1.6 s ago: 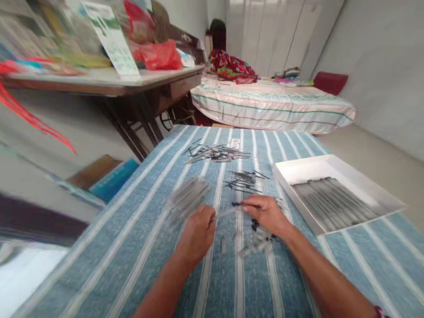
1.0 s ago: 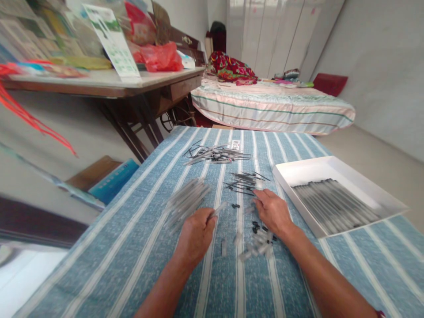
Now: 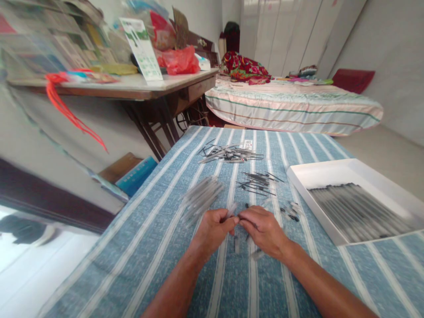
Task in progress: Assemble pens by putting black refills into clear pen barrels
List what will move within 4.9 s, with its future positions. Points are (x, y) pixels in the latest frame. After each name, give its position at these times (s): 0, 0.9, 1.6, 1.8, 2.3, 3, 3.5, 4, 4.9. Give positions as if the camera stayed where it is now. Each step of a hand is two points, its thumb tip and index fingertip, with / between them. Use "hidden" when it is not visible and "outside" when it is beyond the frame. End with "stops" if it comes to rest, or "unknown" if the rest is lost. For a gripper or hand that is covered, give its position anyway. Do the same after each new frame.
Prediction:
clear pen barrel: (229, 213) (220, 206) (215, 199) (230, 210) (229, 212) (221, 210) (211, 195) (226, 210) (238, 229)
black pen refill: hidden hidden hidden hidden hidden hidden (261, 195) (260, 199) (257, 224)
left hand: (238, 218)/(233, 231) (226, 202)/(228, 215) (218, 199)/(222, 210) (236, 209)/(235, 227) (235, 213)/(235, 224) (230, 210)/(229, 214) (209, 195)/(212, 197) (235, 213)/(235, 200) (249, 231)/(256, 236)
right hand: (240, 221)/(238, 226) (252, 209)/(248, 210) (255, 204)/(253, 204) (254, 207)/(251, 206) (255, 205)/(258, 214) (267, 198)/(268, 202) (275, 200)/(271, 202) (273, 200)/(273, 206) (262, 221)/(261, 224)

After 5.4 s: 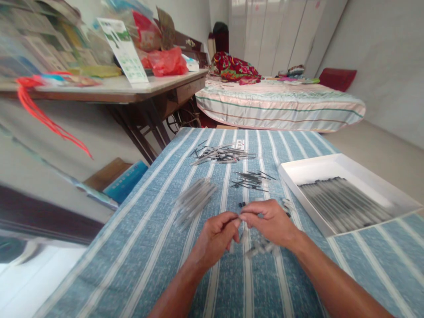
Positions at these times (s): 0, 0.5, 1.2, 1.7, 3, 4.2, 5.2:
small black pen tip: hidden hidden (277, 202) (268, 205) (245, 221) (245, 220) (242, 210)
left hand: (240, 221)/(244, 229) (234, 215)/(238, 212) (232, 214)/(236, 210) (235, 218)/(239, 213) (242, 228)/(246, 229) (241, 233)/(239, 227) (239, 225)/(241, 219)
right hand: (242, 216)/(244, 227) (281, 197)/(279, 201) (276, 208)/(276, 212) (272, 209)/(269, 213) (249, 221)/(247, 233) (243, 226)/(247, 230) (243, 215)/(252, 227)

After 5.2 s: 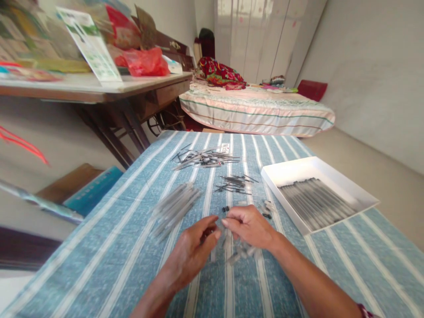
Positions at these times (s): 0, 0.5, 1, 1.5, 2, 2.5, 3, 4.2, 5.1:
clear pen barrel: (217, 224) (222, 230) (223, 229) (203, 217) (198, 223) (197, 224) (203, 226) (197, 226) (194, 221)
small black pen tip: (223, 217) (217, 211) (212, 205) (206, 200) (192, 199) (192, 202) (196, 201) (184, 202) (179, 209)
left hand: (219, 234)/(222, 227) (221, 235)/(217, 242) (220, 235)/(220, 243) (210, 221)/(203, 230) (207, 218)/(202, 226) (208, 219)/(205, 221) (210, 216)/(206, 219) (201, 213)/(197, 221) (204, 217)/(204, 217)
right hand: (224, 223)/(233, 234) (225, 219)/(233, 229) (228, 216)/(237, 227) (266, 202)/(265, 200) (260, 205)/(262, 206) (257, 204)/(258, 205) (255, 203)/(253, 203) (233, 217)/(230, 219) (230, 218)/(228, 220)

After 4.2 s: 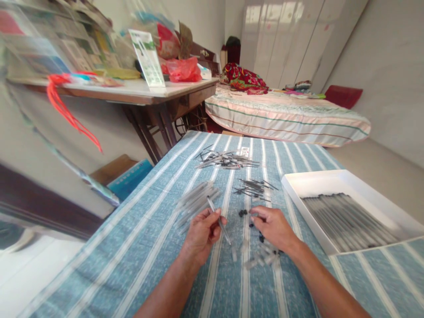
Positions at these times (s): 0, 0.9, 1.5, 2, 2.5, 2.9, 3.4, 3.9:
left hand: (223, 210)/(218, 217) (225, 214)/(225, 214) (226, 214)/(225, 218) (225, 214)/(224, 219) (228, 215)/(226, 220) (227, 215)/(225, 219) (228, 217)/(225, 224) (229, 218)/(227, 220)
right hand: (253, 219)/(248, 221) (249, 220)/(246, 221) (259, 216)/(254, 209) (253, 230)/(252, 215) (242, 228)/(243, 213) (252, 212)/(247, 207) (239, 197)/(238, 197) (239, 201)/(238, 199)

